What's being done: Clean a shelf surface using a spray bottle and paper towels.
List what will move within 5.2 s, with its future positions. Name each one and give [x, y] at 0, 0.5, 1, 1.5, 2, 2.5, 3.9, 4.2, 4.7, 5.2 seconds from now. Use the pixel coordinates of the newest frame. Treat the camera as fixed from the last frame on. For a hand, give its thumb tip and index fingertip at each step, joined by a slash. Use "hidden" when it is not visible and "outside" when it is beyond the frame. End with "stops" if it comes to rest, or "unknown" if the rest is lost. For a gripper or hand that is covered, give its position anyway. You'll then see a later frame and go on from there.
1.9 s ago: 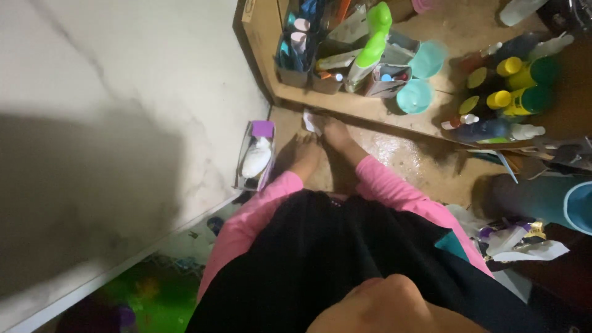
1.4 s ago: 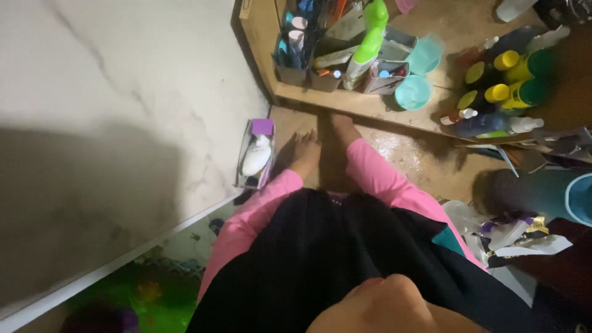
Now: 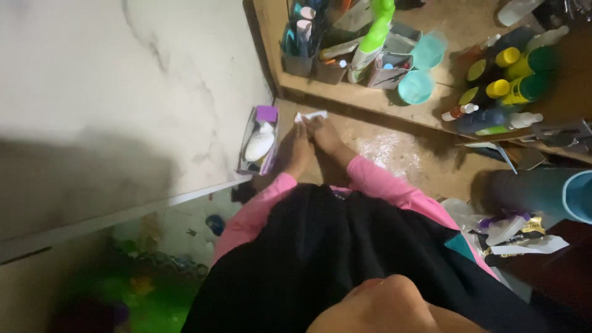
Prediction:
purple cardboard organizer box with toiletries: [260, 142] [260, 142] [260, 142] [260, 142] [248, 153] [246, 142] [240, 182] [239, 181] [244, 169] [249, 157]
white paper tissue: [310, 117] [291, 113] [291, 127] [279, 109] [285, 143] [314, 133] [273, 112] [270, 127] [302, 137] [304, 127]
left hand: [308, 141]/[300, 120] [304, 155]/[298, 144] [305, 160]/[300, 145] [306, 175]/[300, 166] [279, 191]/[274, 187] [270, 170]/[240, 168] [254, 204]/[243, 209] [251, 201]/[236, 199] [258, 193]/[242, 198] [261, 183]/[247, 192]
right hand: [311, 134]/[305, 122] [293, 125]/[292, 108] [298, 127]/[290, 122] [289, 117]/[291, 116] [288, 142]/[279, 138] [317, 132]/[312, 126] [279, 113]/[275, 107] [270, 140]/[265, 128] [307, 133]/[300, 128] [306, 127]/[310, 126]

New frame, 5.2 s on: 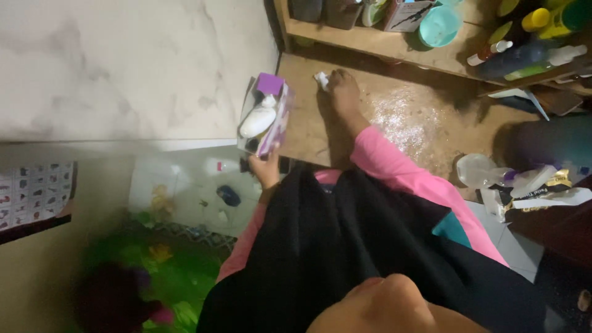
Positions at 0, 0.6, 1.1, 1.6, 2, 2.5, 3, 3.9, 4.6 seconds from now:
purple cardboard organizer box with toiletries: [265, 117] [283, 82] [276, 69] [267, 63] [270, 60] [269, 60] [273, 62] [282, 57] [291, 63]
white paper tissue: [322, 80] [319, 73] [316, 67] [291, 93] [307, 62] [286, 93] [291, 92] [301, 90] [300, 107]
left hand: [276, 145]/[262, 155] [285, 120]/[275, 130] [282, 109]/[274, 113] [278, 104]/[258, 108] [277, 103]/[257, 105] [275, 101]/[257, 105] [277, 102]/[260, 109] [280, 102]/[257, 96] [283, 104]/[261, 95]
right hand: [325, 80]/[329, 79] [328, 69]/[327, 70] [326, 72]/[320, 71] [298, 86]/[299, 90] [315, 66]/[311, 61] [291, 100]/[288, 96] [289, 69]/[285, 72] [309, 98]/[307, 92] [310, 114]/[305, 104]

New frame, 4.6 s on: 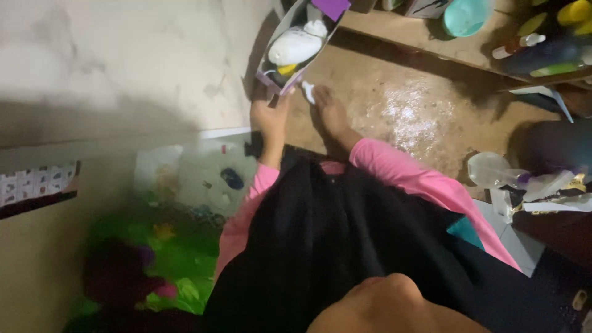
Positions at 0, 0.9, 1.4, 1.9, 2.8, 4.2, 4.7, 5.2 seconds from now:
purple cardboard organizer box with toiletries: [301, 44] [299, 46] [302, 49] [302, 51] [309, 56] [293, 48] stops
white paper tissue: [308, 92] [304, 99] [302, 102] [295, 135] [312, 129] [363, 108] [381, 115] [377, 75]
left hand: [290, 88]/[268, 78] [287, 93]/[273, 92] [291, 94]/[269, 88] [289, 96]/[269, 94] [295, 97]/[274, 87] [300, 101]/[279, 90] [338, 82]/[323, 63] [331, 102]/[330, 104]
right hand: [319, 99]/[314, 89] [277, 105]/[275, 107] [307, 104]/[304, 104] [298, 133]/[289, 128] [314, 132]/[305, 126] [366, 109]/[362, 93] [384, 115]/[379, 103] [383, 74]/[378, 67]

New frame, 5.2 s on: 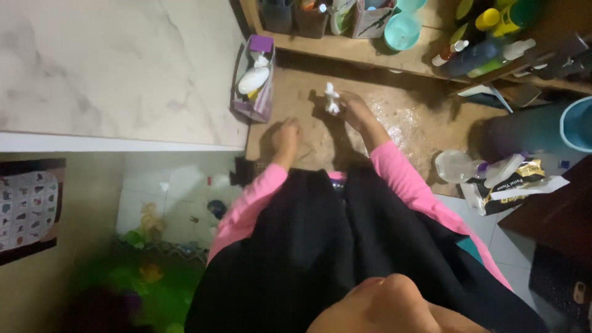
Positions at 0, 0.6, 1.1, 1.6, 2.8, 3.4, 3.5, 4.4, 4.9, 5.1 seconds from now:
white paper tissue: [331, 99] [303, 109] [280, 117] [300, 105] [324, 113] [305, 122] [302, 121] [339, 137] [332, 141] [329, 160]
left hand: [296, 128]/[297, 130] [276, 143]/[275, 142] [275, 139]/[274, 130] [275, 142]/[273, 135] [298, 156]/[299, 144] [282, 161]/[282, 159] [276, 156]/[276, 153] [300, 168]/[308, 156] [309, 161]/[308, 149] [308, 161]/[308, 149]
right hand: [336, 97]/[331, 92] [317, 71]/[317, 74] [287, 116]/[285, 113] [313, 109]/[310, 106] [331, 113]/[329, 116] [317, 128]/[310, 122] [306, 122]/[304, 121] [350, 139]/[347, 139] [342, 145]/[337, 141] [341, 166]/[335, 159]

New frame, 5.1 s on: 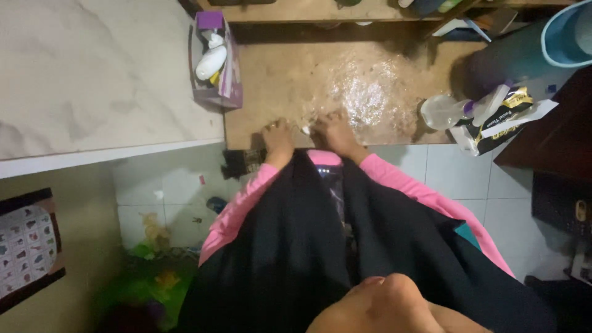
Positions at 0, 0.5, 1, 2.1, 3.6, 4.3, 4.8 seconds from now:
white paper tissue: [306, 130] [314, 92] [310, 133] [292, 95] hidden hidden hidden
white paper tissue: hidden hidden hidden hidden [527, 146] [520, 137] [541, 100]
left hand: [288, 135]/[285, 123] [292, 132]/[293, 127] [299, 139]/[298, 135] [287, 110]/[284, 105] [320, 13]/outside [344, 63]/[346, 35] [370, 88]/[363, 56]
right hand: [320, 133]/[313, 128] [322, 93]/[325, 95] [322, 133]/[316, 127] [311, 104]/[307, 102] [459, 161]/[461, 168] [523, 138]/[530, 139] [502, 134]/[527, 126]

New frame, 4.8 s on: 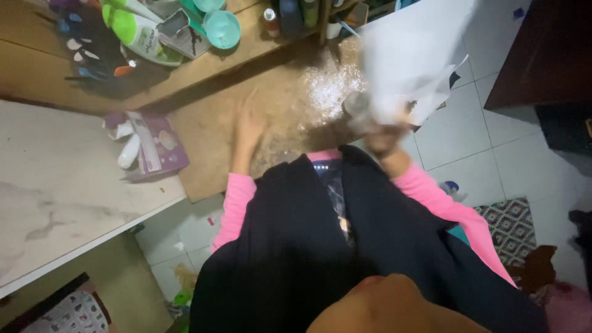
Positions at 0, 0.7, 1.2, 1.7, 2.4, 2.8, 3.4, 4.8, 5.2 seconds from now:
white paper tissue: [412, 60] [287, 114] [281, 115] [287, 127] [286, 130] [330, 67] [330, 48] hidden hidden
left hand: [271, 113]/[253, 88] [274, 113]/[252, 85] [267, 123]/[253, 101] [287, 137]/[281, 110] [274, 128]/[278, 108] [258, 125]/[263, 112] [236, 125]/[245, 114] [241, 125]/[250, 116] [240, 125]/[250, 117]
right hand: [395, 107]/[410, 91] [308, 88]/[295, 85] [302, 112]/[299, 91] [295, 134]/[293, 127] [297, 132]/[282, 129] [331, 71]/[328, 61] [337, 41]/[336, 35] [305, 47]/[307, 49] [322, 63]/[323, 65]

